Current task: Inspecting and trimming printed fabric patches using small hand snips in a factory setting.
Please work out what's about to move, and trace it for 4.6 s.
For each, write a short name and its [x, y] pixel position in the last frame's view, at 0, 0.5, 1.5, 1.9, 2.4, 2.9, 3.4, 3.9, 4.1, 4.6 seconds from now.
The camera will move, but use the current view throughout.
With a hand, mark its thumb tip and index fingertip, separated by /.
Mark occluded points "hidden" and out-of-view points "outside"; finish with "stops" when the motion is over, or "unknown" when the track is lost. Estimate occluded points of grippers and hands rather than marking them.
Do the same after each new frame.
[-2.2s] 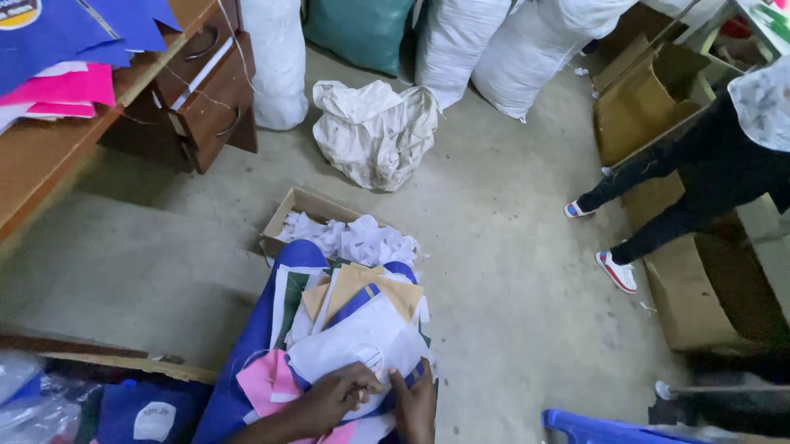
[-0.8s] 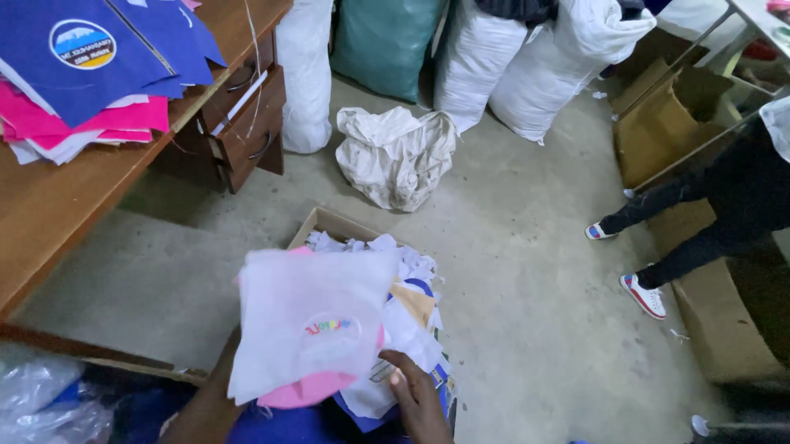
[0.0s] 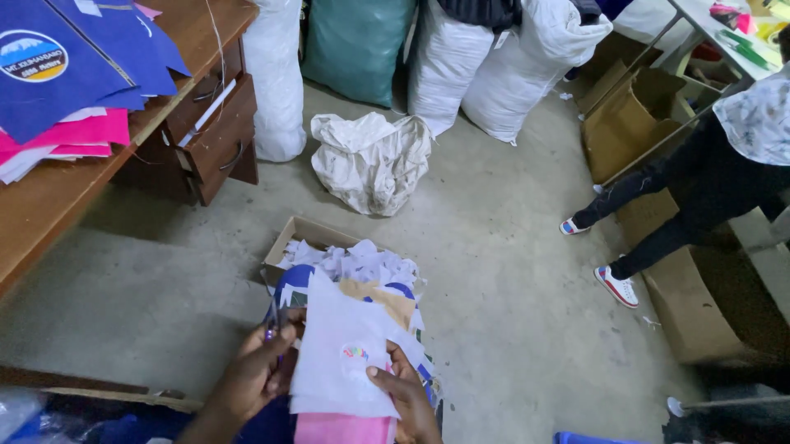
pink fabric patch with round logo and white backing: [346, 360] [340, 356] [346, 363] [351, 356] [370, 336] [370, 338] [345, 328] [373, 337] [366, 333] [378, 318]
small purple hand snips: [272, 323] [269, 336] hidden hidden hidden [336, 378] [259, 331] [263, 328] [289, 344] [355, 384]
left hand: [290, 327]/[312, 313] [299, 323]/[286, 333] [362, 379]/[394, 393] [334, 367]/[339, 338] [368, 418]/[361, 417] [347, 389]/[338, 337] [300, 345]/[307, 331] [283, 326]/[278, 300] [323, 381]/[325, 330] [360, 394]/[357, 369]
right hand: [373, 365]/[373, 341] [386, 358]/[369, 357] [372, 359]/[341, 363] [389, 348]/[348, 340] [413, 355]/[366, 334] [399, 358]/[379, 339] [424, 370]/[406, 337] [405, 353]/[394, 331] [399, 356]/[386, 336] [405, 357]/[397, 337]

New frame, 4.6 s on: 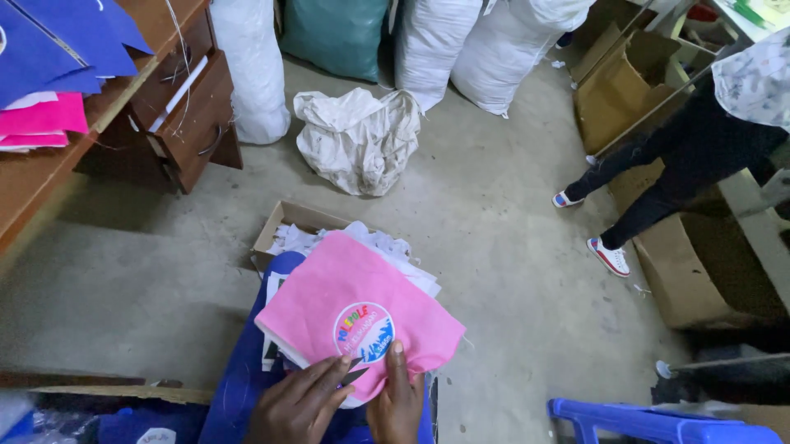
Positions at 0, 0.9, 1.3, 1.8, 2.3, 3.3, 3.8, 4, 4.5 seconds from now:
pink fabric patch with round logo and white backing: [358, 318] [360, 322] [360, 310] [354, 305] [362, 304] [360, 332] [358, 338] [361, 342] [358, 350]
small purple hand snips: [347, 374] [353, 367] [355, 362] [354, 357] [351, 356] stops
left hand: [352, 383]/[348, 360] [350, 377]/[353, 362] [353, 372]/[351, 354] [353, 369]/[346, 352] [352, 367]/[351, 353] [344, 368]/[346, 345] [342, 366]/[345, 344] [342, 372]/[347, 348] [335, 371]/[342, 347]
right hand: [398, 343]/[389, 323] [392, 347]/[380, 330] [391, 350]/[373, 338] [387, 351]/[361, 342] [385, 353]/[362, 335] [384, 360]/[366, 339] [381, 361]/[354, 338] [381, 360]/[357, 341] [383, 363]/[349, 343]

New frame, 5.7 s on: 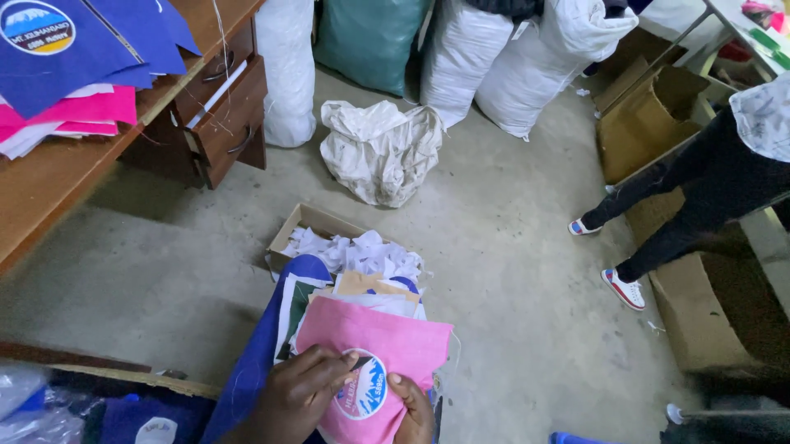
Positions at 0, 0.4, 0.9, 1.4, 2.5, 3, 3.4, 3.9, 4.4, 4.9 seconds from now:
pink fabric patch with round logo and white backing: [369, 363] [372, 372] [373, 377] [370, 356] [393, 341] [381, 349] [377, 349] [382, 348] stops
small purple hand snips: [357, 363] [354, 368] [355, 362] [349, 389] [353, 390] [351, 399] [355, 396] [354, 391] [345, 397] [344, 399]
left hand: [347, 378]/[353, 352] [347, 380]/[354, 351] [345, 376]/[355, 350] [345, 400]/[350, 378] [351, 403]/[357, 376] [343, 406]/[355, 388] [339, 401]/[351, 396] [343, 401]/[354, 384] [337, 408]/[347, 389] [344, 391]/[352, 389]
right hand: [394, 378]/[370, 359] [402, 380]/[364, 357] [401, 377]/[387, 368] [420, 359]/[377, 344] [399, 364]/[405, 337] [389, 367]/[391, 342] [385, 366]/[388, 339] [378, 372]/[382, 352] [391, 368]/[398, 340] [378, 371]/[386, 351]

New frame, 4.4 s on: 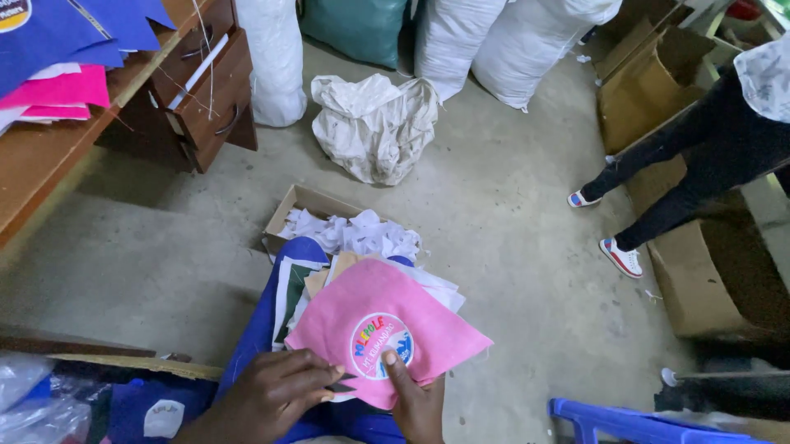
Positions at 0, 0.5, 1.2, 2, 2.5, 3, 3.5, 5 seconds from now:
pink fabric patch with round logo and white backing: [384, 333] [382, 335] [396, 318] [392, 318] [387, 323] [386, 325] [386, 328] [382, 331]
small purple hand snips: [339, 384] [340, 385] [359, 370] [363, 369] [351, 366] [354, 367] [356, 374] [341, 368]
left hand: [332, 395]/[341, 376] [339, 377]/[347, 376] [351, 386]/[364, 348] [352, 380]/[363, 364] [345, 378]/[354, 348] [347, 379]/[357, 355] [356, 386]/[361, 355] [341, 375]/[343, 350]
right hand: [386, 354]/[394, 324] [373, 356]/[382, 335] [399, 341]/[404, 314] [395, 344]/[401, 319] [388, 347]/[392, 324] [390, 350]/[398, 327] [383, 355]/[385, 335] [392, 361]/[398, 331]

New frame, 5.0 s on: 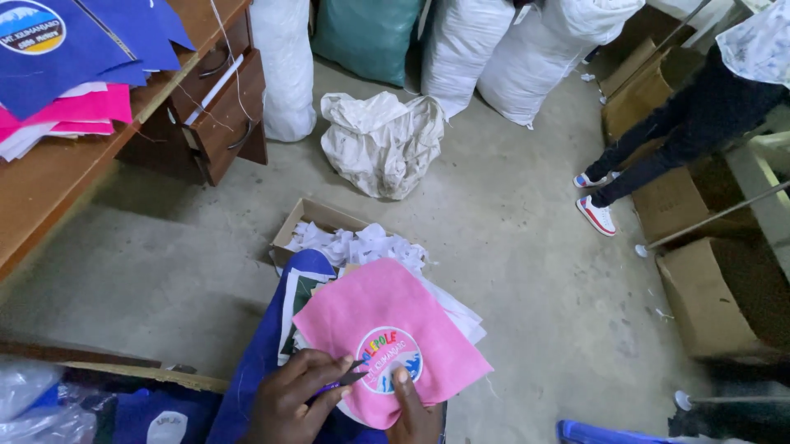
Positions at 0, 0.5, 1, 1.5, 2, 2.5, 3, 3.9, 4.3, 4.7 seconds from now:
pink fabric patch with round logo and white backing: [388, 342] [386, 340] [382, 343] [383, 346] [381, 348] [382, 351] [380, 347] [376, 358] [384, 362] [384, 369]
small purple hand snips: [347, 377] [352, 371] [344, 376] [338, 383] [339, 377] [324, 367] [345, 366] [346, 375] stops
right hand: [397, 372]/[403, 343] [398, 382]/[375, 350] [412, 374]/[379, 347] [409, 374]/[386, 342] [410, 377]/[372, 346] [405, 389]/[353, 354] [407, 383]/[359, 350] [403, 372]/[382, 348] [395, 379]/[378, 352] [388, 385]/[384, 357]

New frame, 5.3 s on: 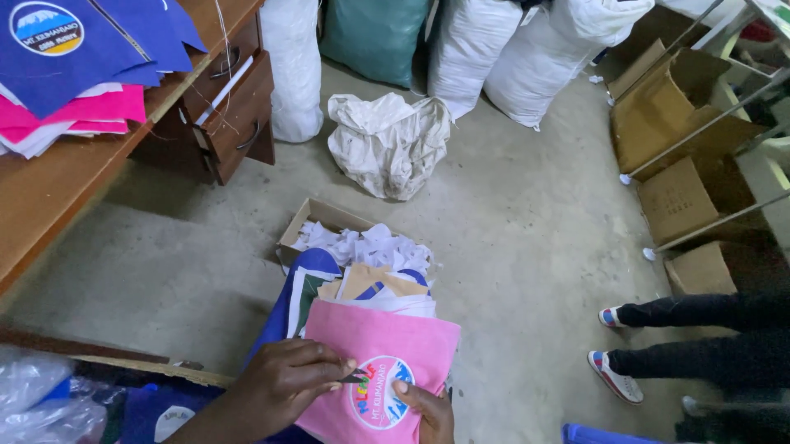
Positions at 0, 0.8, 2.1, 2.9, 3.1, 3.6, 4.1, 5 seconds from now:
pink fabric patch with round logo and white backing: [379, 371] [386, 368] [383, 369] [385, 371] [383, 369] [382, 371] [386, 353] [386, 358]
small purple hand snips: [352, 376] [351, 384] [352, 380] [359, 379] [343, 380] [353, 384] [359, 393] [359, 396]
left hand: [340, 387]/[353, 370] [345, 395]/[357, 370] [343, 389]/[354, 366] [343, 392]/[356, 376] [343, 391]/[352, 360] [345, 394]/[357, 374] [353, 403]/[365, 382] [348, 406]/[364, 390]
right hand: [397, 383]/[396, 350] [403, 376]/[406, 347] [396, 379]/[394, 353] [398, 381]/[400, 352] [402, 380]/[402, 355] [400, 379]/[391, 363] [390, 367]/[392, 336] [392, 365]/[394, 337]

